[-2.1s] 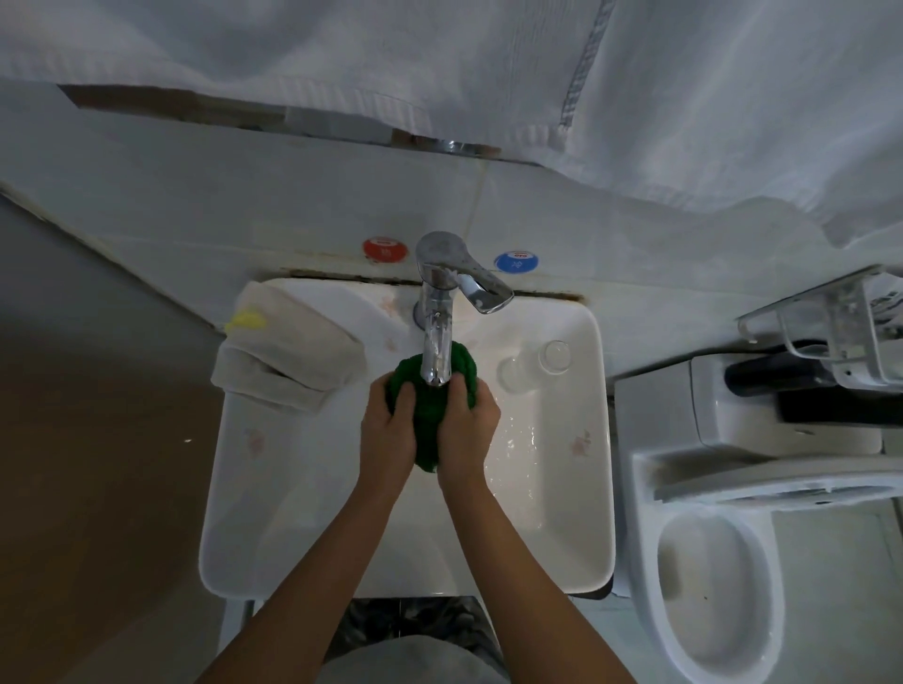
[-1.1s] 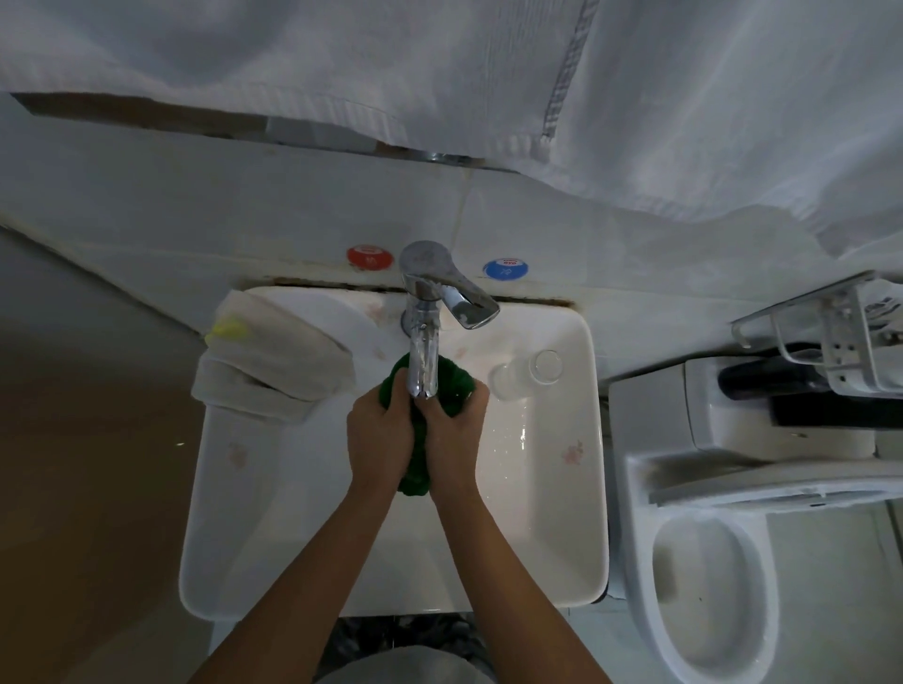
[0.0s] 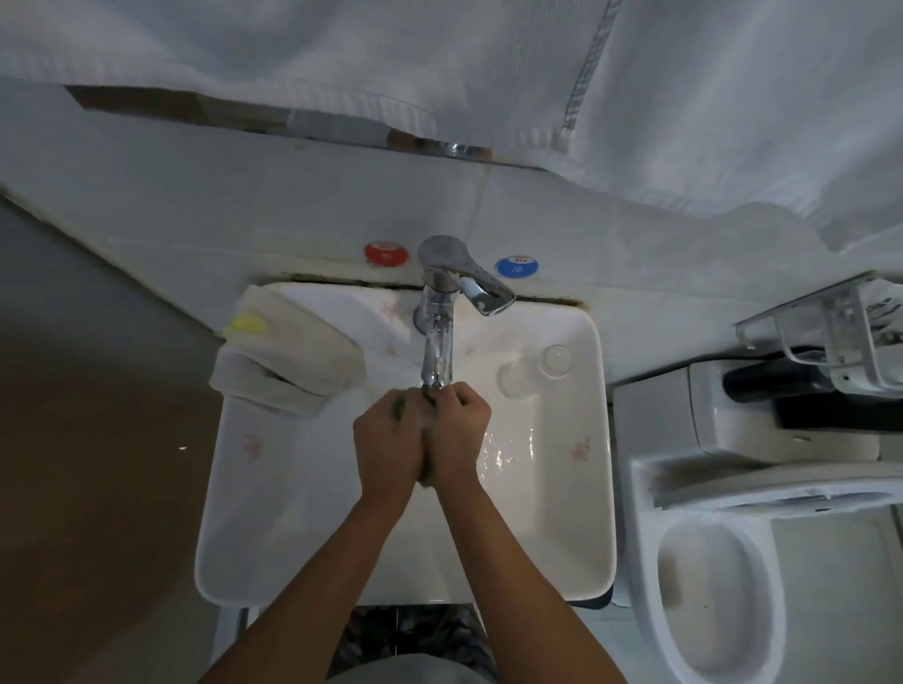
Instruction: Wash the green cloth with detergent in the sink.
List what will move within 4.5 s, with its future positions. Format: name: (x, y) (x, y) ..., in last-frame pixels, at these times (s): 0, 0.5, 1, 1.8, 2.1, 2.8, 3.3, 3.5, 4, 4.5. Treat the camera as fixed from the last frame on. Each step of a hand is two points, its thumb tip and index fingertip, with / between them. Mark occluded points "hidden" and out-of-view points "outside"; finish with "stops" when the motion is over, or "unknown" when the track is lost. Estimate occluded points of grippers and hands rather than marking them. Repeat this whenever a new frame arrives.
green cloth: (422, 416) (429, 424) (444, 394) (429, 408) (421, 403) (426, 404) (436, 414) (440, 404) (438, 413) (434, 414)
left hand: (408, 394)/(418, 420) (421, 374)/(418, 397) (428, 374)/(423, 373) (415, 371)/(403, 358) (439, 386)/(425, 391) (418, 372)/(408, 367) (436, 414)/(430, 353) (429, 394)/(405, 375) (423, 376)/(424, 386) (415, 388)/(431, 419)
right hand: (430, 393)/(431, 408) (429, 382)/(426, 394) (431, 376)/(443, 373) (439, 380)/(443, 365) (442, 377)/(429, 387) (420, 373)/(426, 372) (431, 387)/(441, 380) (450, 381)/(454, 380) (432, 385)/(441, 373) (433, 410)/(433, 424)

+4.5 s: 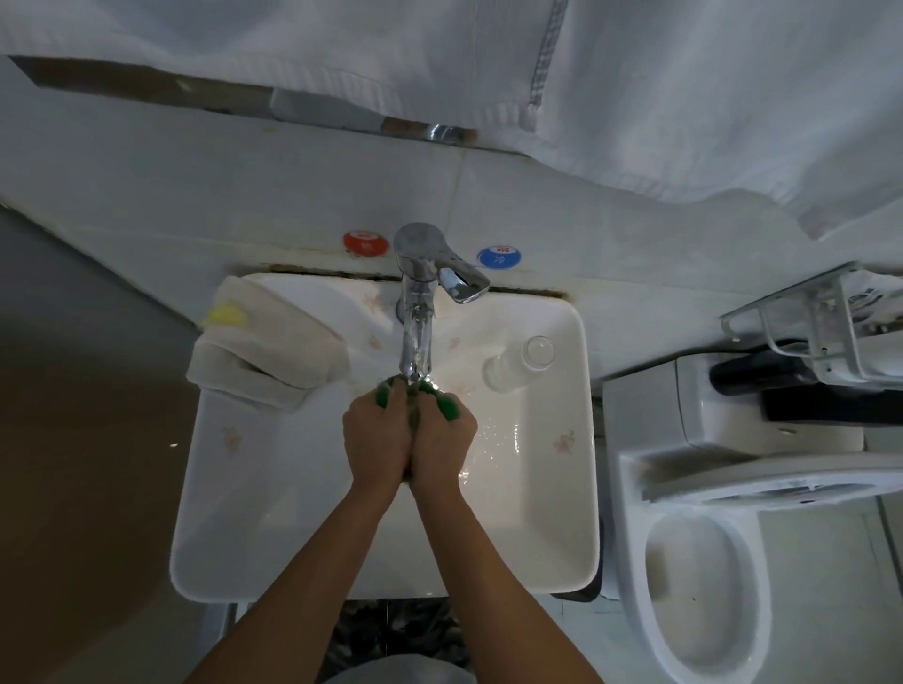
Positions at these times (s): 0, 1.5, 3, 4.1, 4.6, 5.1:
left hand: (396, 380)/(411, 411) (407, 383)/(411, 411) (407, 396)/(404, 370) (403, 373)/(387, 364) (410, 381)/(407, 366) (392, 373)/(389, 390)
right hand: (415, 402)/(413, 417) (423, 389)/(422, 409) (410, 385)/(408, 391) (432, 385)/(438, 362) (417, 383)/(423, 374) (409, 379)/(396, 397)

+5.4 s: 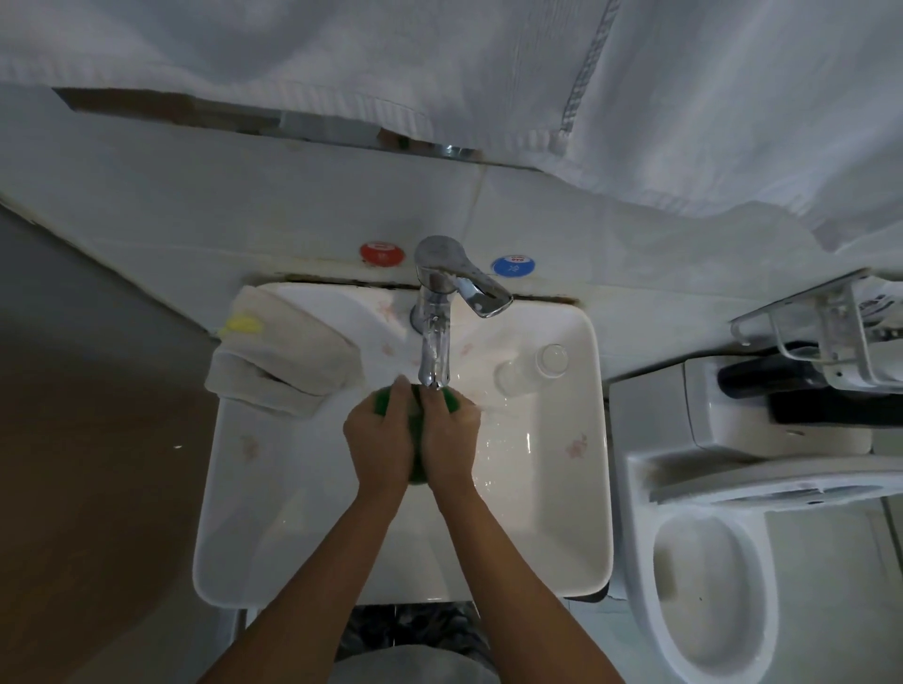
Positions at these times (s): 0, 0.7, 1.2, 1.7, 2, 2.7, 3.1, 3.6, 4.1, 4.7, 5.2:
green cloth: (418, 423) (428, 410) (428, 406) (437, 409) (430, 411) (427, 403) (432, 405) (430, 416) (419, 413) (426, 415) (416, 414)
left hand: (400, 383)/(413, 415) (417, 409)/(418, 379) (420, 384)/(409, 360) (426, 373)/(410, 372) (414, 366)/(424, 395) (406, 376)/(405, 366) (406, 373)/(395, 358) (407, 381)/(417, 413) (374, 383)/(376, 368) (408, 399)/(396, 389) (402, 380)/(398, 366)
right hand: (425, 381)/(414, 415) (431, 402)/(424, 388) (432, 370)/(420, 371) (433, 384)/(434, 368) (428, 380)/(426, 406) (430, 369)/(440, 354) (439, 373)/(435, 370) (444, 371)/(426, 385) (446, 406)/(445, 380) (457, 383)/(451, 373) (419, 381)/(407, 377)

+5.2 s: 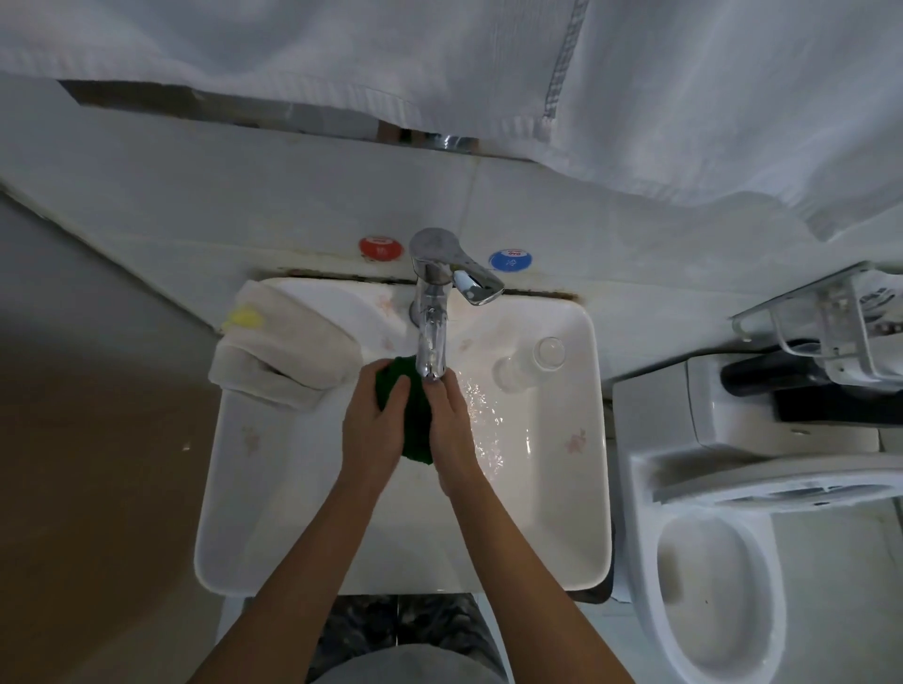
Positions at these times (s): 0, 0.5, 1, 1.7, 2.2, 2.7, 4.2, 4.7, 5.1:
green cloth: (415, 406) (425, 422) (430, 408) (418, 399) (424, 415) (420, 396) (426, 414) (421, 420) (425, 406)
left hand: (401, 372)/(397, 359) (398, 379)/(411, 410) (410, 382)/(420, 375) (404, 391)/(408, 374) (415, 373)/(426, 383) (419, 394)/(406, 364) (416, 377)/(419, 383) (406, 388)/(404, 375) (400, 386)/(400, 377)
right hand: (418, 373)/(407, 370) (437, 378)/(430, 402) (442, 398)/(443, 373) (405, 380)/(433, 365) (427, 420)/(436, 365) (417, 378)/(447, 357) (437, 373)/(426, 390) (425, 377)/(422, 385) (411, 412)/(432, 384)

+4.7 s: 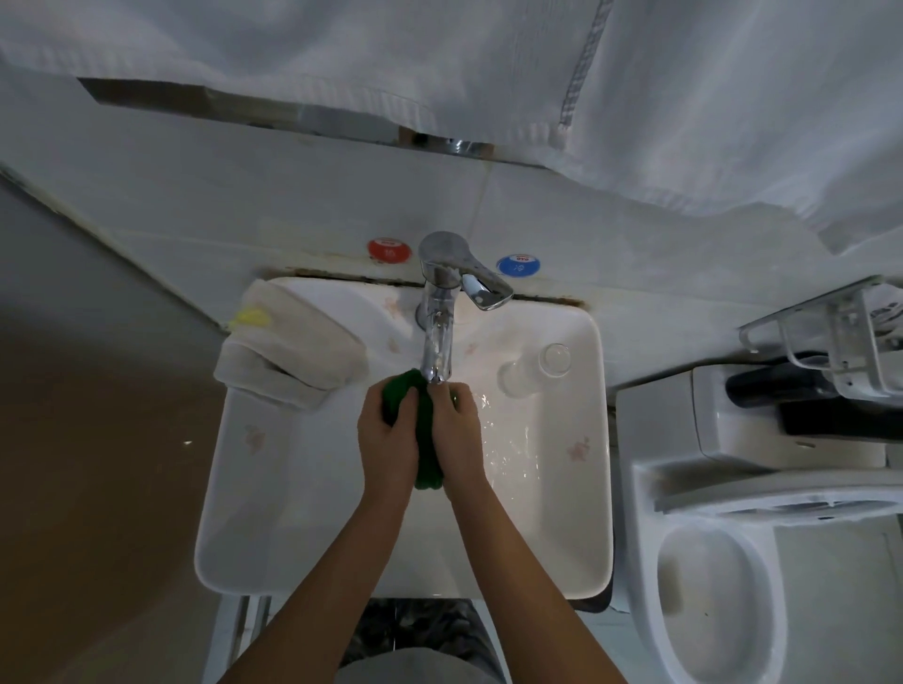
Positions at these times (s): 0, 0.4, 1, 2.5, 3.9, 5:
green cloth: (423, 423) (428, 409) (422, 422) (423, 404) (420, 403) (428, 410)
left hand: (409, 390)/(407, 377) (404, 388)/(403, 379) (392, 386)/(395, 406) (409, 374)/(409, 393) (395, 380)/(413, 385) (423, 430)/(427, 364)
right hand: (429, 379)/(425, 388) (414, 415)/(436, 386) (450, 401)/(434, 396) (434, 387)/(438, 369) (432, 389)/(446, 378) (437, 383)/(432, 364)

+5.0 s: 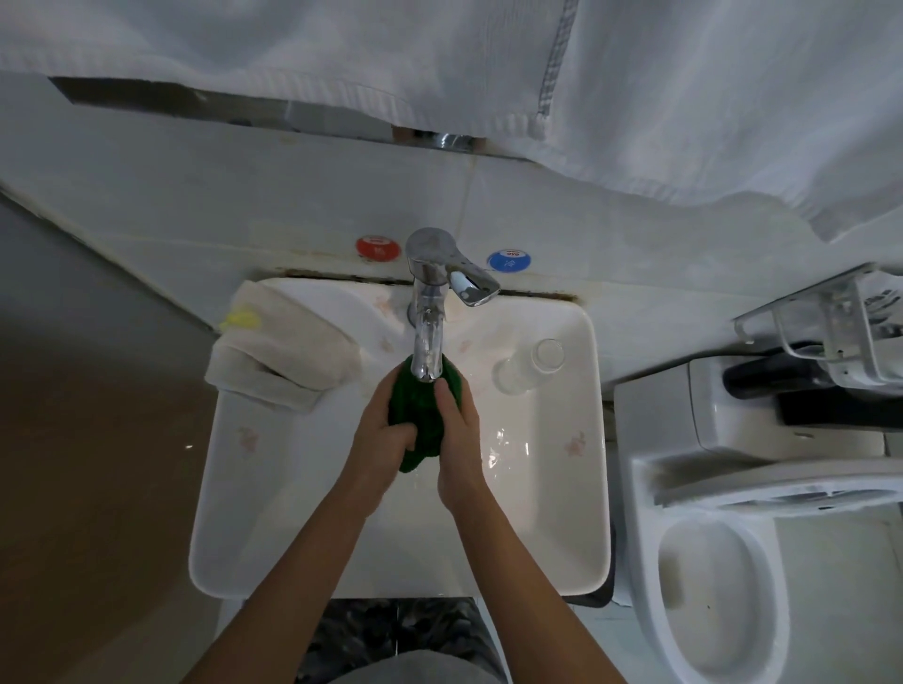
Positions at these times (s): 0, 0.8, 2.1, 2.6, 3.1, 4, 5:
green cloth: (420, 409) (418, 404) (428, 419) (417, 410) (429, 411) (437, 425) (408, 390)
left hand: (416, 430)/(420, 363) (405, 372)/(413, 389) (408, 415)/(416, 379) (413, 416)/(411, 380) (417, 380)/(421, 392) (433, 404)/(428, 381) (388, 369)/(405, 394)
right hand: (429, 382)/(424, 363) (428, 381)/(429, 380) (437, 424)/(433, 393) (428, 374)/(417, 386) (425, 392)/(419, 410) (439, 393)/(436, 396) (413, 352)/(503, 301)

